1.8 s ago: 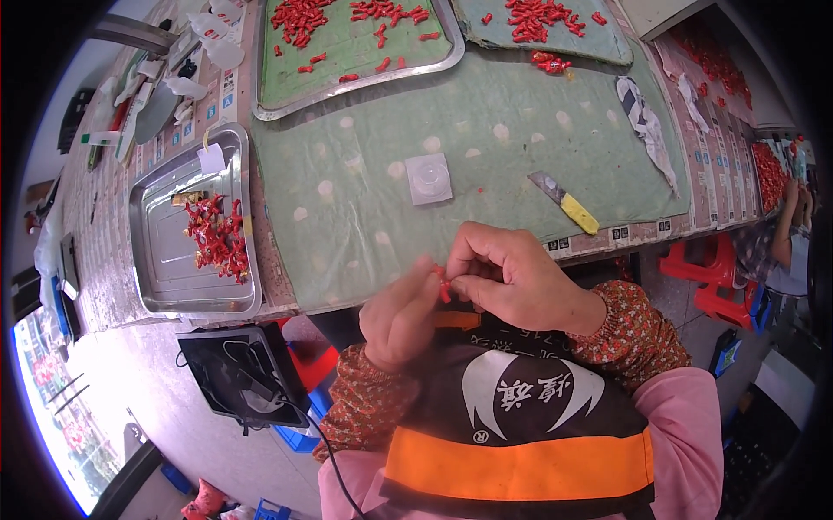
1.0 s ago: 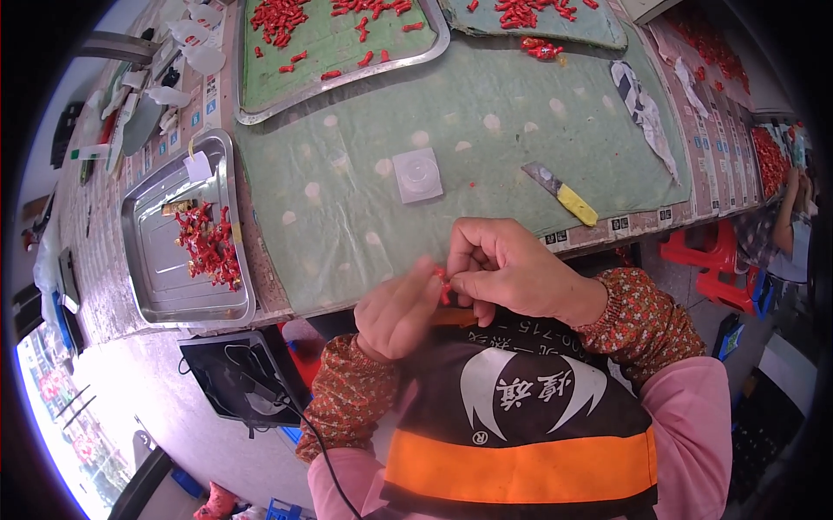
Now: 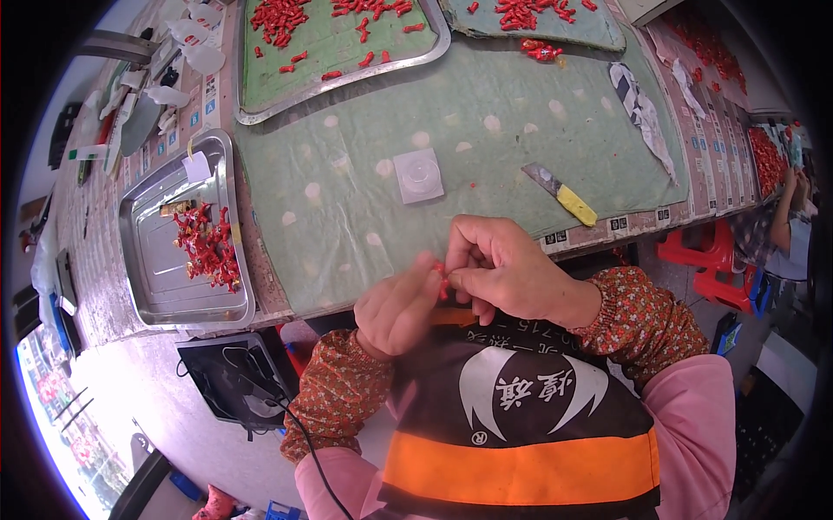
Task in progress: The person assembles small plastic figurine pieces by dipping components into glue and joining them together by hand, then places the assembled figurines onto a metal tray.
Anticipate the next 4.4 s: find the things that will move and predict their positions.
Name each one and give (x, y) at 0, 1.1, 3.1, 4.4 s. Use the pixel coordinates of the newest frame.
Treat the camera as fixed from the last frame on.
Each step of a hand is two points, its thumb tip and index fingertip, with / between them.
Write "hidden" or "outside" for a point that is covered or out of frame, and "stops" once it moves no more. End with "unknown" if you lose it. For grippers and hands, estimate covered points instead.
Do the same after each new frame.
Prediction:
red and gold plastic figurine: (441, 279) (444, 277) (442, 276) (427, 257)
left hand: (424, 284)/(431, 274) (429, 290)/(435, 276) (426, 290)/(433, 273) (425, 270)/(416, 255)
right hand: (452, 279)/(461, 276) (452, 282)/(462, 267) (449, 281)/(461, 267) (455, 263)/(451, 244)

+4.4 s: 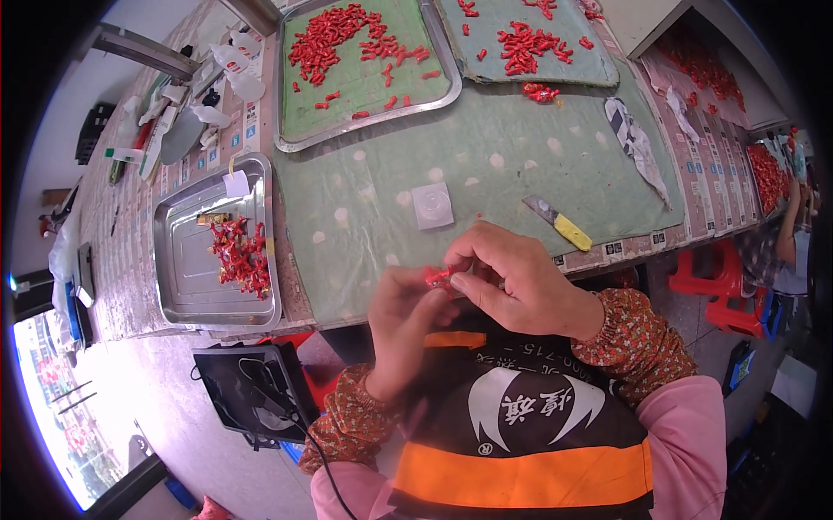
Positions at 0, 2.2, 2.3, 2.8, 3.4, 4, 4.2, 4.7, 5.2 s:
red and gold plastic figurine: (437, 277) (395, 255) (394, 255) (395, 256) (411, 261) (425, 262) (430, 265) (454, 269) (448, 270)
small red plastic leg piece: hidden hidden hidden (424, 88) (468, 164) (476, 189) (477, 199) (471, 241) (467, 260)
left hand: (436, 289)/(428, 276) (391, 270)/(384, 248) (391, 267)/(386, 251) (390, 265)/(387, 247) (394, 267)/(407, 253) (413, 268)/(417, 257) (418, 271)/(420, 258) (439, 271)/(448, 259) (458, 273)/(456, 260)
right hand: (462, 281)/(458, 265) (397, 66)/(394, 66) (399, 68)/(394, 64) (430, 86)/(418, 87) (474, 145)/(477, 155) (485, 184)/(481, 188) (487, 194)/(482, 197) (485, 240)/(479, 233) (481, 259)/(476, 252)

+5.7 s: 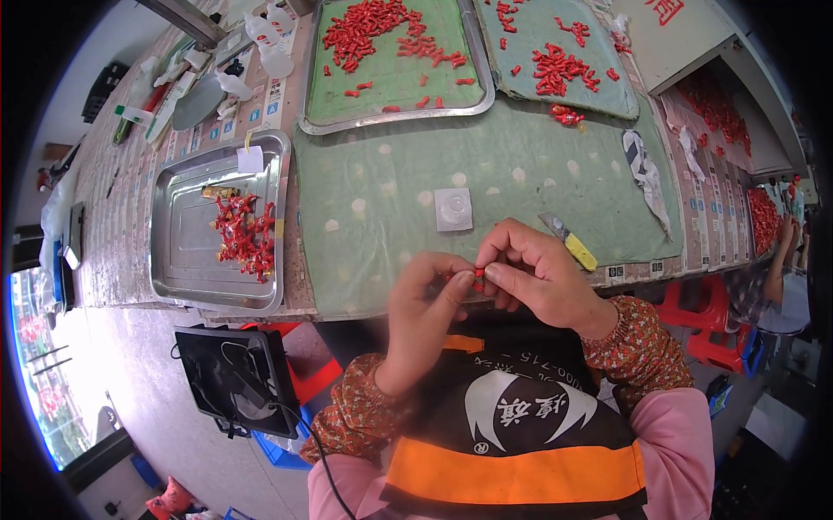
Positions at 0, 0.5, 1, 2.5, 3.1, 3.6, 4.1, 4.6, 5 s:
red and gold plastic figurine: (458, 277) (461, 277) (461, 278) (462, 274) (452, 255) stops
small red plastic leg piece: (479, 273) (481, 272) (480, 273) (494, 272) (495, 300) hidden hidden hidden hidden
yellow-handled utility knife: (570, 242) (570, 242) (570, 242) (570, 242) (570, 242) (566, 240) (579, 261) (535, 305) (523, 304)
left hand: (467, 278)/(466, 270) (467, 280)/(466, 272) (468, 281)/(467, 271) (458, 274)/(457, 257) (500, 313)/(497, 295) (506, 294)/(515, 276) (505, 288)/(506, 277) (501, 289)/(499, 283) (497, 292)/(496, 287)
right hand: (491, 270)/(487, 263) (491, 267)/(487, 266) (491, 270)/(488, 267) (504, 271)/(500, 267) (509, 298)/(506, 288) (568, 253)/(575, 234) (584, 267)/(586, 258) (532, 322)/(543, 314) (521, 326)/(532, 317)

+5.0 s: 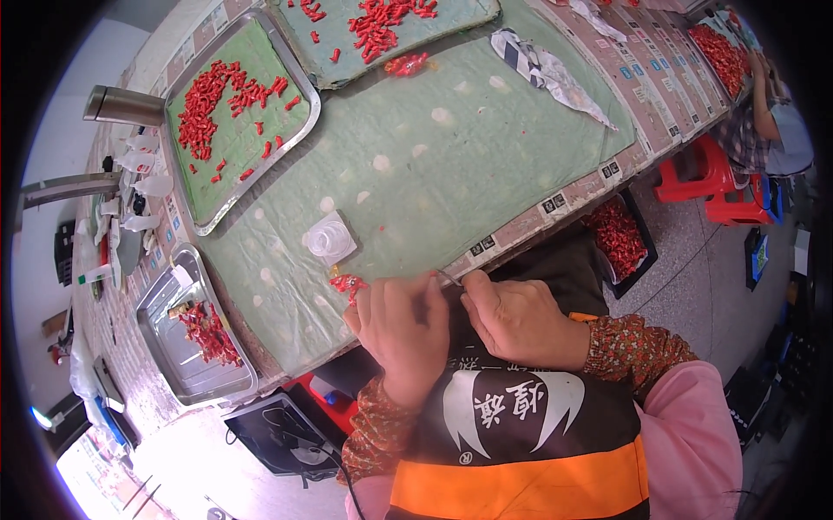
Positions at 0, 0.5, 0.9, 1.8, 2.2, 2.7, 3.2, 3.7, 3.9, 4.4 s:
small red plastic leg piece: hidden hidden hidden hidden (426, 276) (421, 302) (416, 302) (411, 239) (378, 229) (341, 235)
yellow-handled utility knife: (462, 286) (454, 287) (455, 287) (469, 254) (477, 237) (472, 154) stops
left hand: (431, 285)/(422, 284) (430, 281)/(423, 288) (430, 281)/(424, 290) (430, 282)/(423, 291) (418, 285)/(411, 282) (415, 307)/(412, 298) (409, 310)/(400, 304) (349, 302)/(332, 290) (357, 292)/(334, 268) (361, 292)/(347, 276)
right hand: (473, 308)/(480, 295) (470, 313)/(473, 298) (470, 314)/(473, 297) (460, 316)/(465, 295) (483, 248)/(492, 240) (486, 192)/(475, 171) (432, 305)/(425, 298) (422, 246)/(419, 236) (394, 227)/(388, 218) (367, 227)/(338, 225)

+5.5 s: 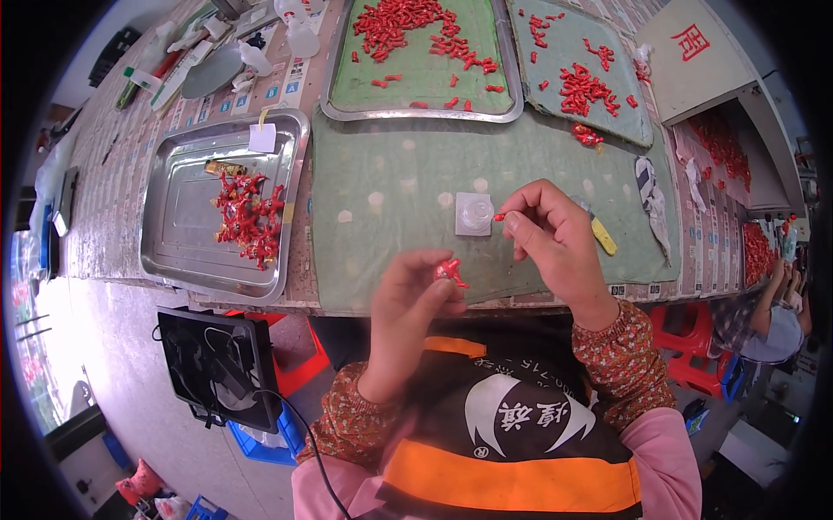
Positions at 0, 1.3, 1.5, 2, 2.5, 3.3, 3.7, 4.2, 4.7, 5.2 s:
red and gold plastic figurine: (449, 270) (456, 276) (456, 274) (458, 276) (457, 279) (469, 294) (470, 301) (472, 300) stops
small red plastic leg piece: (498, 217) (493, 225) (483, 214) (495, 228) (506, 242) (490, 286) (488, 296) (485, 298) hidden hidden
left hand: (447, 281)/(446, 261) (449, 283)/(449, 264) (448, 280)/(449, 261) (453, 281)/(452, 262) (450, 283)/(449, 264) (465, 305)/(457, 281) (461, 310)/(465, 292) stops
right hand: (514, 216)/(513, 213) (509, 228)/(509, 216) (503, 233)/(500, 211) (505, 228)/(495, 208) (517, 240)/(514, 241) (505, 283)/(507, 277) (502, 294)/(506, 287) (499, 300)/(503, 291) (498, 304)/(502, 293) (499, 309)/(502, 300)

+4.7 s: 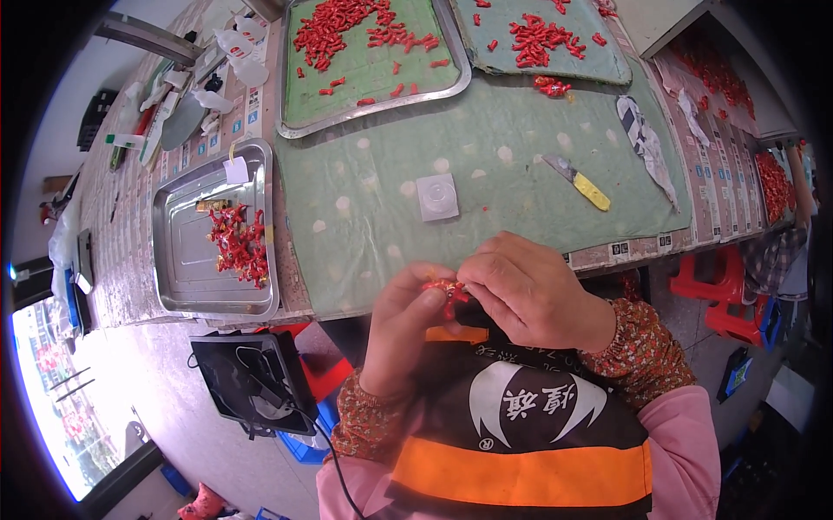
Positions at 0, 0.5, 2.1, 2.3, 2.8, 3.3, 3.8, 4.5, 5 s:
left hand: (435, 292)/(448, 276) (439, 291)/(452, 277) (451, 284)/(458, 275) (449, 282)/(456, 272) (439, 276)/(446, 263) (426, 272)/(451, 268) stops

